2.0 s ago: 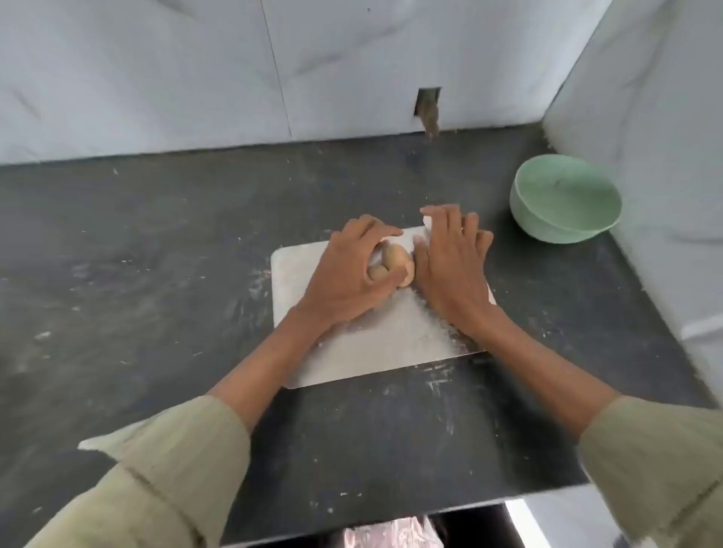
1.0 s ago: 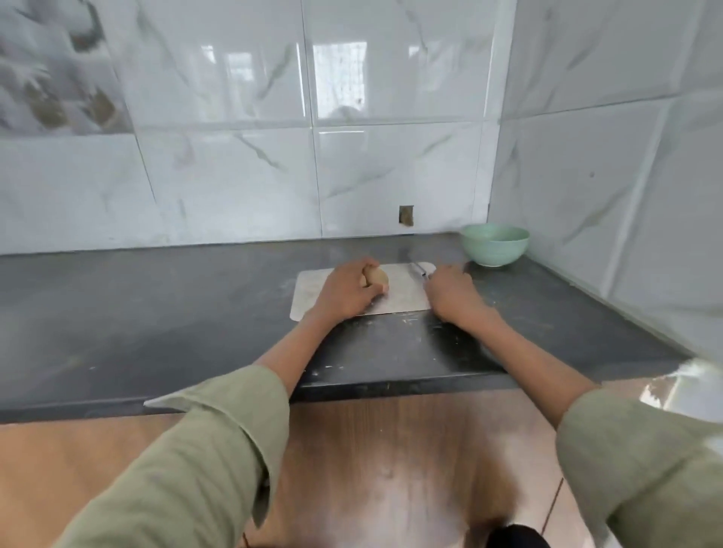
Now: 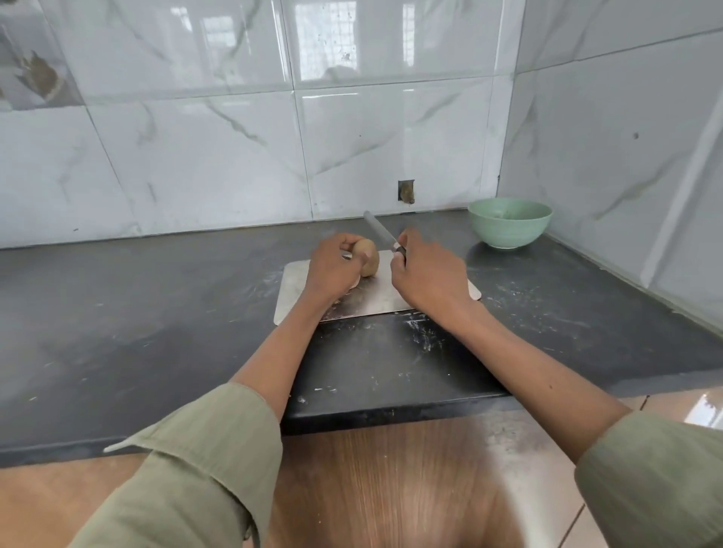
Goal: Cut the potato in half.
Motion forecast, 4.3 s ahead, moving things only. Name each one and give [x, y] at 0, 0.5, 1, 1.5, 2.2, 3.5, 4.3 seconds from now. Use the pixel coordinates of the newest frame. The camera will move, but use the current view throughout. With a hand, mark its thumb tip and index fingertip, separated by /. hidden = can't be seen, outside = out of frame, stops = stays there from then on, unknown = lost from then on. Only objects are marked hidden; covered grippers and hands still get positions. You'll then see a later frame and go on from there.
black-handled kitchen knife: [391, 240] [389, 246] [380, 241] [385, 256] [386, 274] [392, 236] [380, 244]
right hand: [401, 252]/[405, 247] [402, 257]/[403, 247] [389, 257]/[394, 251] [394, 272]/[395, 261] [396, 282]/[395, 271] [385, 256]/[396, 242] [383, 258]/[391, 250]

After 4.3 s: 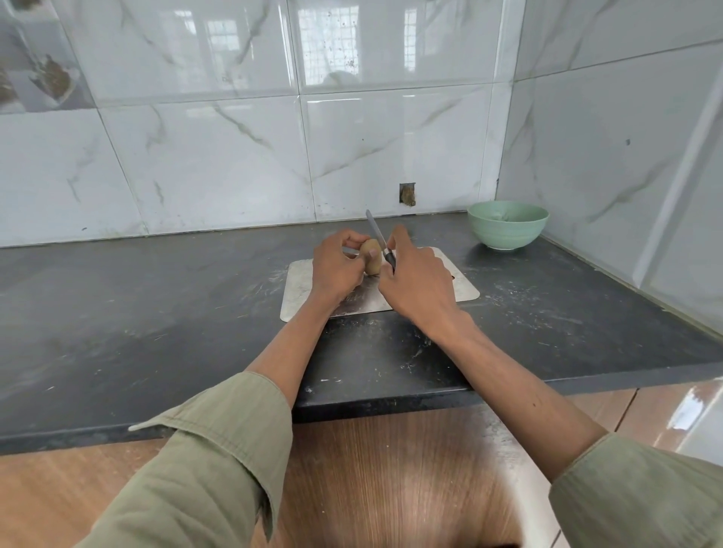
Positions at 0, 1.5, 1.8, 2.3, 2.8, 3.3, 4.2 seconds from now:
black-handled kitchen knife: [383, 244] [384, 257] [383, 265] [378, 273] [384, 282] [385, 283] [385, 244]
right hand: [385, 257]/[393, 250] [377, 266]/[386, 259] [385, 280]/[389, 264] [379, 281]/[381, 261] [397, 298]/[394, 280] [394, 301]/[393, 280] [388, 257]/[394, 250]

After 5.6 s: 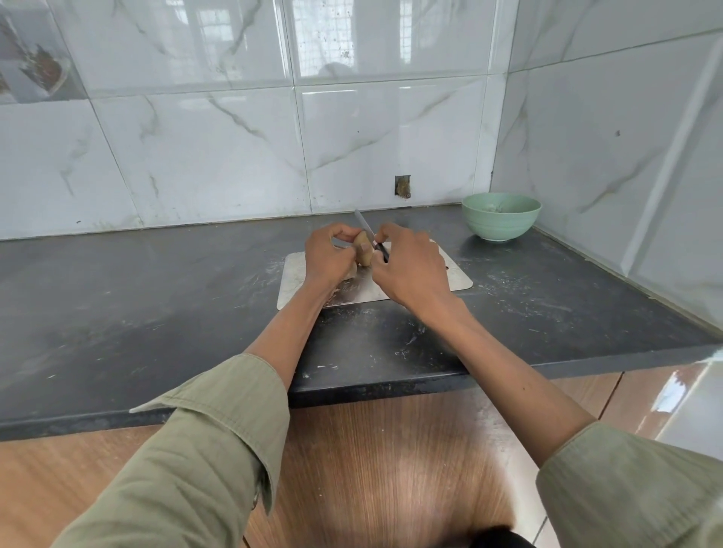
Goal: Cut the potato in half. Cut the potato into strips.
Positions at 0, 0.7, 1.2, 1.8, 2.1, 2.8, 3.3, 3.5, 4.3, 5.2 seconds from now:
black-handled kitchen knife: [374, 237] [375, 240] [379, 241] [376, 251] [377, 254] [380, 269] [379, 271] [379, 273] [389, 228] [393, 186]
larger oval potato: [363, 247] [365, 248] [369, 248] [367, 248] [367, 247] [367, 247] [367, 247] [365, 248] [364, 241] [334, 235]
small round potato: [350, 271] [350, 271] [350, 271] hidden hidden hidden hidden hidden hidden [378, 217]
left hand: [361, 252]/[365, 241] [365, 249]/[366, 237] [362, 254]/[367, 239] [362, 251]/[365, 238] [363, 248]/[365, 236] [360, 251]/[363, 237] [362, 248]/[363, 237] [360, 245]/[359, 236] [365, 239]/[366, 232] [328, 227]/[337, 244]
right hand: [380, 251]/[379, 246] [382, 254]/[383, 250] [382, 254]/[385, 252] [375, 259]/[377, 258] [379, 261]/[376, 255] [386, 276]/[384, 267] [383, 276]/[380, 267] [386, 279]/[382, 269] [396, 234]/[398, 236] [367, 220]/[390, 230]

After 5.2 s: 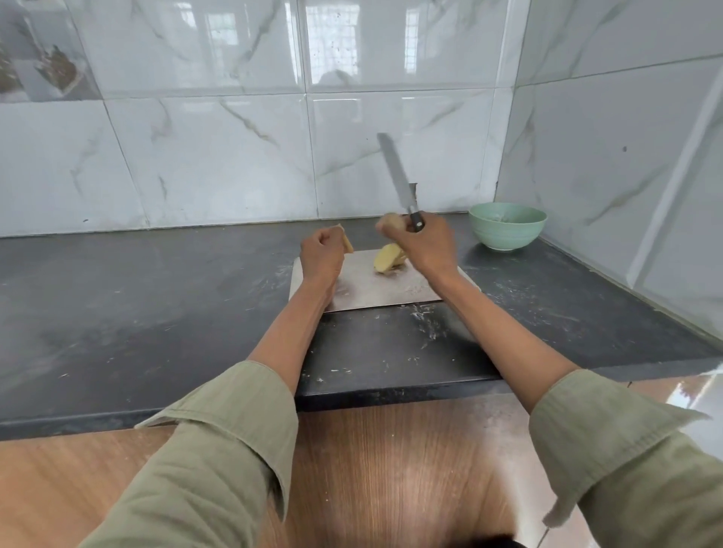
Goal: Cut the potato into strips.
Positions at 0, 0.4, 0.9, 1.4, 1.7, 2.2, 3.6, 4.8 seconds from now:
black-handled kitchen knife: [406, 194] [424, 222] [426, 219] [371, 248] [372, 268] [366, 273] [359, 277] [362, 280]
larger oval potato: [345, 241] [360, 243] [362, 258] [362, 268] [353, 268] [349, 269] stops
small round potato: [390, 224] [423, 246] stops
left hand: [339, 232]/[348, 250] [364, 238]/[368, 238] [362, 263]/[368, 253] [367, 269]/[359, 263] [358, 268]/[351, 264] [357, 269]/[349, 264] [349, 268]/[345, 262] [348, 268]/[343, 262]
right hand: [380, 226]/[401, 237] [415, 253]/[430, 252] [418, 232]/[433, 252] [387, 257]/[385, 249] [379, 278]/[381, 268] [380, 284]/[381, 284] [375, 296]/[383, 287] [371, 290]/[363, 284]

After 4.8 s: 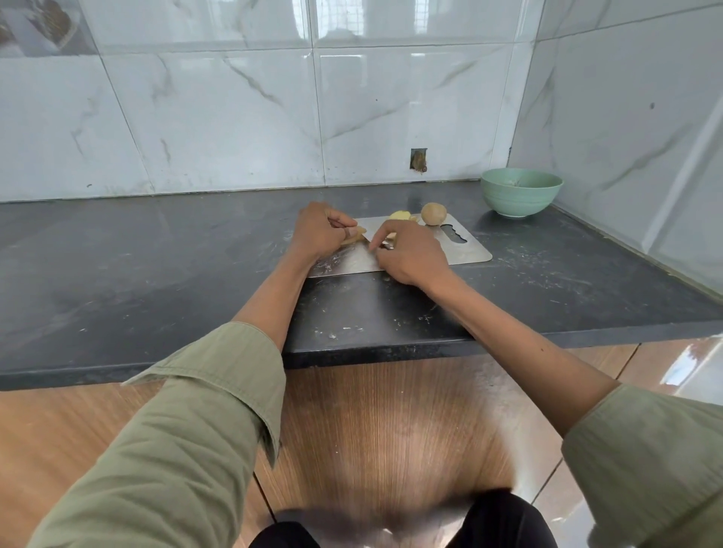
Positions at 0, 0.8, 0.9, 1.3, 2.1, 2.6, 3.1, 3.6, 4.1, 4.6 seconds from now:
black-handled kitchen knife: [372, 243] [372, 240] [371, 235] [365, 239] [343, 244] [346, 242] [347, 244] [342, 243] [346, 244] [437, 250]
right hand: [381, 253]/[373, 248] [386, 247]/[386, 248] [385, 246]/[383, 248] [371, 243]/[369, 244] [358, 248]/[360, 250] [364, 249]/[363, 252] [361, 247]/[363, 254] [357, 247]/[359, 254] [356, 242]/[355, 254] [436, 245]/[437, 258]

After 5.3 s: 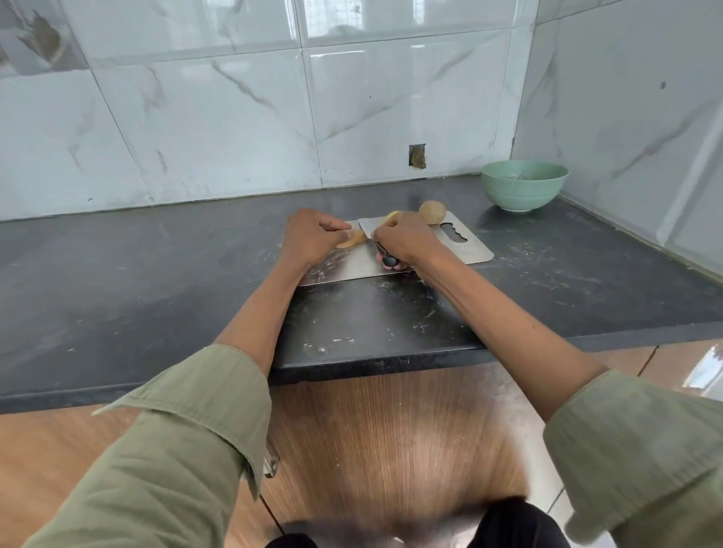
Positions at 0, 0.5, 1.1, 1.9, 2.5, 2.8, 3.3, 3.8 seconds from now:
black-handled kitchen knife: [380, 247] [378, 247] [381, 252] [376, 256] [366, 257] [361, 255] [359, 242] [390, 179]
left hand: [350, 232]/[346, 227] [353, 234]/[347, 230] [351, 235]/[348, 231] [344, 235]/[344, 228] [334, 236]/[343, 227] [332, 237]/[345, 228] [341, 238]/[347, 226] [352, 228]/[343, 212]
right hand: [387, 243]/[380, 249] [379, 242]/[376, 245] [384, 243]/[382, 249] [379, 248]/[374, 253] [362, 246]/[360, 256] [361, 246]/[357, 254] [359, 235]/[360, 243] [393, 178]/[392, 190]

